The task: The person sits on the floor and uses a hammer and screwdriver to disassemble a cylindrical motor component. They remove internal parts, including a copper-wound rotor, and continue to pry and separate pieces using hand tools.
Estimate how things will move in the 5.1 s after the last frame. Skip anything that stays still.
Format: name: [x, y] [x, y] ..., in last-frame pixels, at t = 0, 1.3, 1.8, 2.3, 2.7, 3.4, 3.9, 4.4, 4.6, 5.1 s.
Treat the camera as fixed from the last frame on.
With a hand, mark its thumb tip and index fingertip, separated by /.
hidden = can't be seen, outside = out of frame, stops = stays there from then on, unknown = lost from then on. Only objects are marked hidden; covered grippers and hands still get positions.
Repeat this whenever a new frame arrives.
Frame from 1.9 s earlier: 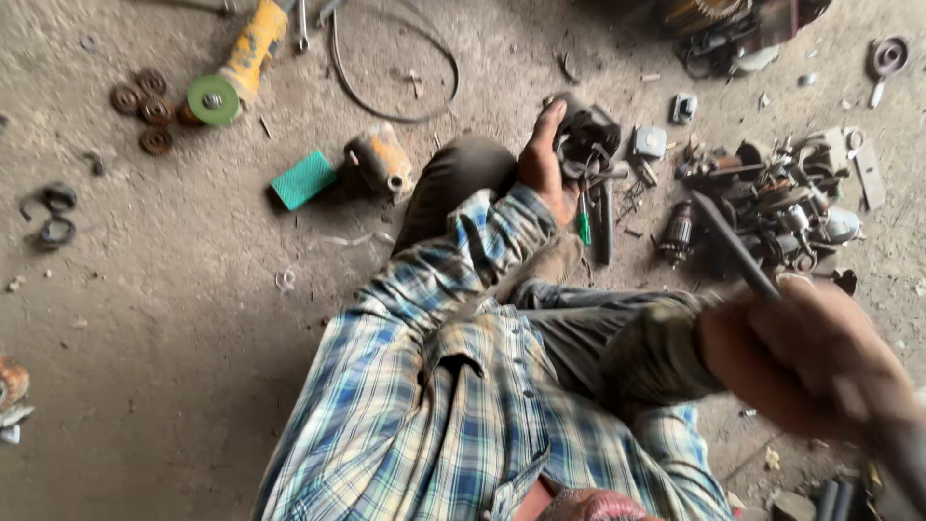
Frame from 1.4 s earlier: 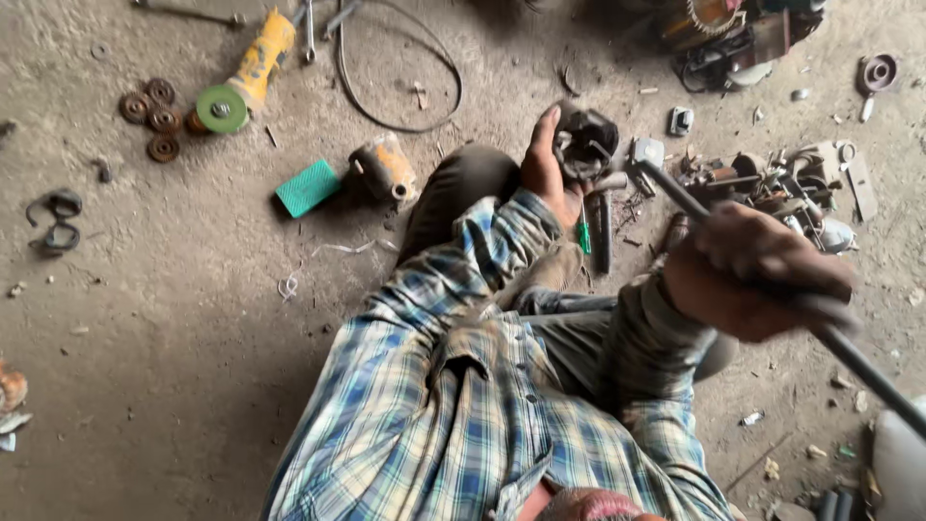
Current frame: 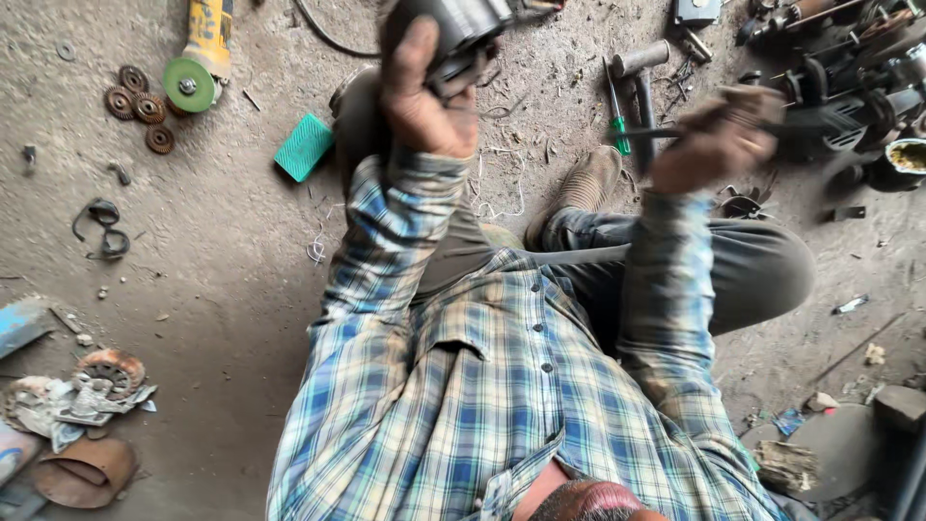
dark cylindrical motor stator: [451, 36] [542, 99] [534, 116] [624, 132] stops
long metal rod: [709, 132] [581, 137] stops
copper coil with wire leads: hidden [551, 3] [667, 70] [695, 108] [670, 103] [679, 123] [693, 115] [688, 86] [683, 85] [672, 88]
left hand: [423, 35]/outside [567, 124]/[518, 62] [543, 143]/[526, 91] [570, 29]/[599, 33] [661, 58]/[660, 47] [653, 89]/[664, 74] [612, 104]/[621, 99] [644, 101]/[643, 55] [637, 86]/[636, 65] [616, 80]/[634, 73]
right hand: [741, 106]/[742, 91] [557, 7]/[557, 11] [712, 89]/[694, 50] [760, 119]/[733, 66] [729, 70]/[697, 65] [730, 100]/[697, 99] [749, 73]/[713, 83] [758, 65]/[721, 73] [758, 67]/[719, 70] [772, 40]/[719, 92]

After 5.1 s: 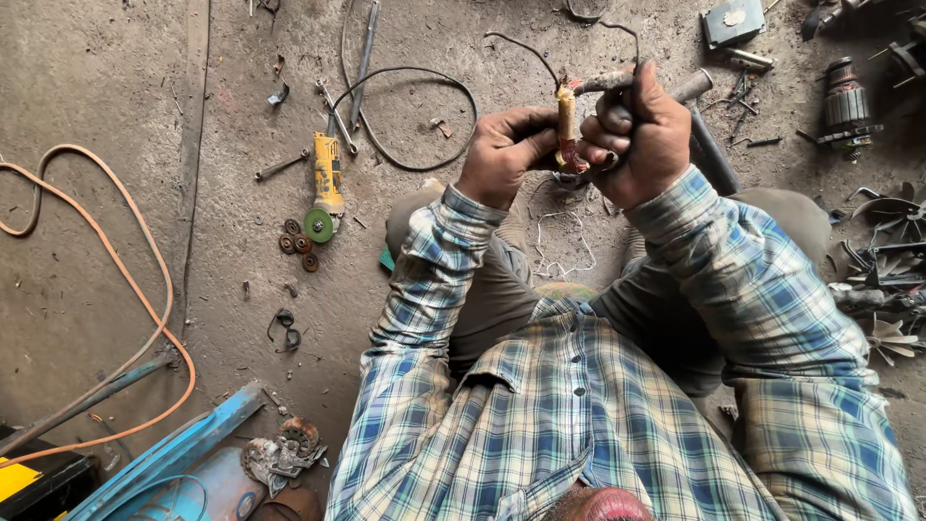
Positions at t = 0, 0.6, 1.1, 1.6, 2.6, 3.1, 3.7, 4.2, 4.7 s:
copper coil with wire leads: [593, 123] [613, 104] [626, 111] [608, 119] [584, 116] [576, 118] [568, 154] [561, 145] [560, 128]
left hand: [548, 134]/[562, 123] [566, 137]/[572, 112] [553, 119]/[562, 99] [568, 146]/[595, 128] [551, 124]/[561, 113] [538, 106]/[542, 86] [518, 99]/[531, 114] [503, 107]/[514, 98] [520, 144]/[518, 141]
right hand: [659, 54]/[628, 113] [690, 44]/[653, 65] [691, 41]/[654, 92] [672, 48]/[637, 69] [648, 67]/[618, 76] [629, 92]/[606, 93] [548, 188]/[564, 188] [538, 201]/[533, 191] [545, 186]/[532, 177]

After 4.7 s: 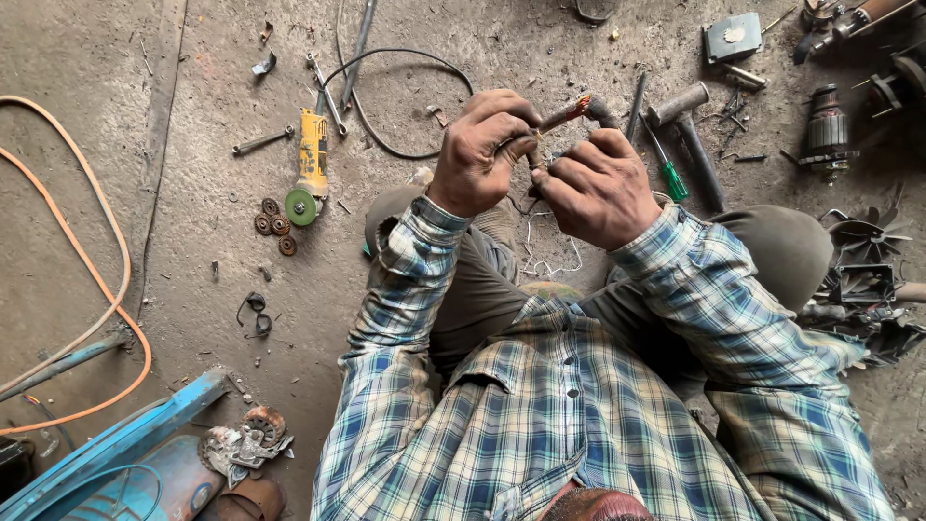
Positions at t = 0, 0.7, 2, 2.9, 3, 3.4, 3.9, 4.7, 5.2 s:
copper coil with wire leads: [572, 127] [554, 158] [546, 128] [540, 135] [546, 135] [508, 133] [536, 135] [612, 95] [621, 88]
left hand: [529, 140]/[529, 137] [545, 120]/[530, 143] [543, 117]/[519, 81] [531, 103]/[533, 83] [523, 102]/[536, 88] [475, 95]/[496, 89] [501, 87]/[526, 79] [577, 119]/[575, 99] [564, 108]/[566, 89]
right hand: [549, 185]/[538, 175] [587, 145]/[573, 147] [559, 157]/[561, 107] [556, 157]/[552, 161] [569, 147]/[559, 153] [767, 79]/[761, 73] [611, 143]/[616, 93] [628, 115]/[642, 100] [648, 105]/[665, 59]

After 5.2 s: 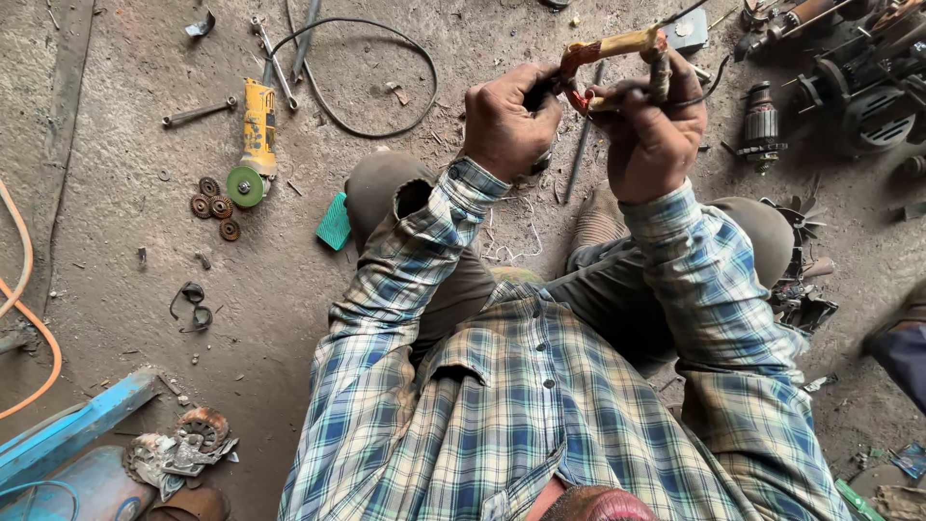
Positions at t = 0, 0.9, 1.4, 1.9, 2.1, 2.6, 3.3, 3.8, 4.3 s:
copper coil with wire leads: [612, 72] [637, 69] [613, 64] [561, 108] [552, 130] [550, 138] [552, 137] [589, 148] [618, 154]
left hand: [553, 91]/[555, 71] [592, 103]/[596, 91] [582, 93]/[592, 84] [554, 121]/[564, 117] [547, 131]/[553, 127] [536, 138]/[538, 127] [539, 139]/[545, 137] [573, 144]/[580, 137] [515, 118]/[542, 87]
right hand: [640, 91]/[658, 44] [661, 75]/[642, 65] [626, 69]/[600, 98] [572, 125]/[596, 136] [530, 198]/[572, 87] [542, 157]/[571, 101] [546, 156]/[574, 97] [574, 148]/[595, 109] [645, 169]/[584, 118]

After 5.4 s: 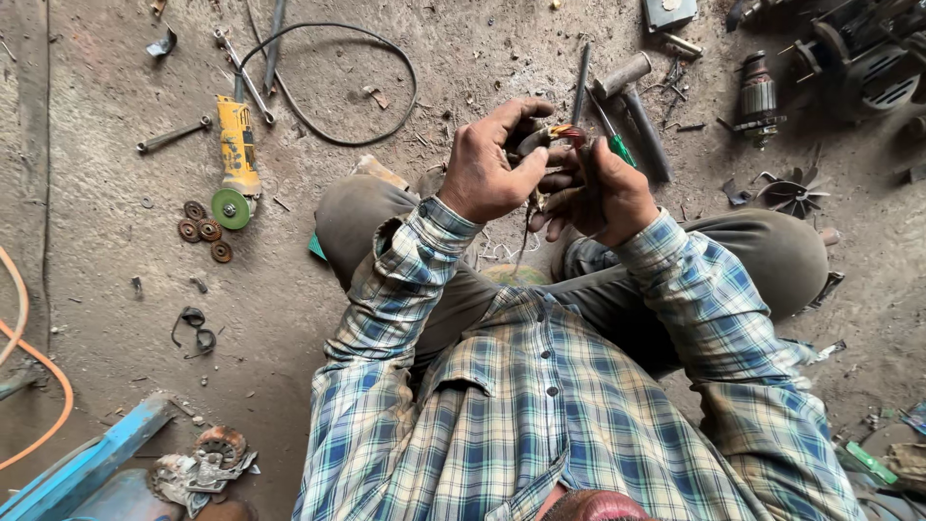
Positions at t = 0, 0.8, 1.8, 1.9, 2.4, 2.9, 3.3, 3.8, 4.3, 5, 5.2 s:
copper coil with wire leads: [551, 159] [546, 173] [561, 162] [561, 162] [558, 167] [544, 130] [483, 114] [494, 139] [530, 133] [523, 132] [531, 129]
green-handled screwdriver: [609, 132] [609, 132] [609, 132] [609, 132] [609, 132] [609, 132] [609, 132] [603, 142] [624, 154] [624, 236] [606, 243]
left hand: [544, 145]/[549, 111] [536, 114]/[546, 137] [544, 164]/[552, 146] [542, 166]/[553, 148] [548, 185]/[550, 172] [544, 141]/[554, 103] [438, 88]/[474, 79] [435, 105]/[492, 121] [512, 140]/[537, 100] [546, 151]/[543, 122] [558, 157]/[519, 120]
right hand: [612, 136]/[540, 158] [584, 173]/[563, 173] [563, 184]/[566, 167] [564, 184]/[567, 168] [569, 180]/[563, 160] [579, 158]/[586, 121] [815, 137]/[794, 136] [636, 149]/[633, 156] [655, 169]/[648, 175] [667, 249]/[679, 222] [641, 249]/[654, 224]

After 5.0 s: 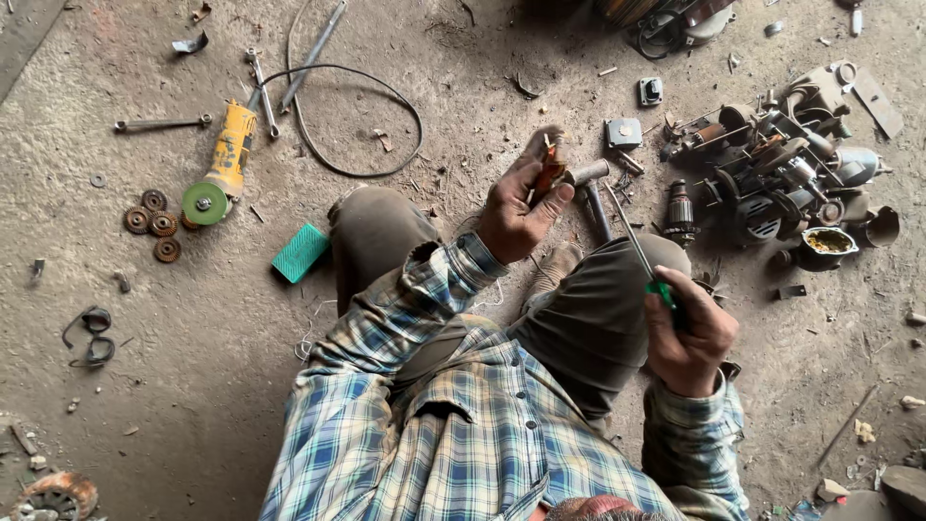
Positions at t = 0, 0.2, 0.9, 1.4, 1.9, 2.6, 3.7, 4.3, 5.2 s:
copper coil with wire leads: [547, 174] [550, 174] [575, 229] [569, 226] [570, 226] [591, 273] [556, 234] [571, 259] [578, 256]
green-handled screwdriver: [642, 260] [628, 264] [608, 262] [626, 293] [624, 297] [622, 278] [743, 269] [648, 255] [676, 270]
left hand: [566, 192]/[564, 170] [570, 201]/[541, 166] [578, 250]/[576, 189] [586, 247]/[566, 186] [586, 247]/[568, 186] [600, 279]/[589, 222] [548, 258]/[591, 211] [552, 284]/[592, 201] [563, 271]/[583, 204]
right hand: [654, 293]/[665, 271] [633, 290]/[647, 268] [607, 304]/[620, 286] [620, 338]/[633, 322] [619, 339]/[629, 322] [606, 319]/[608, 293] [700, 262]/[705, 259] [601, 283]/[601, 270] [646, 273]/[646, 279]

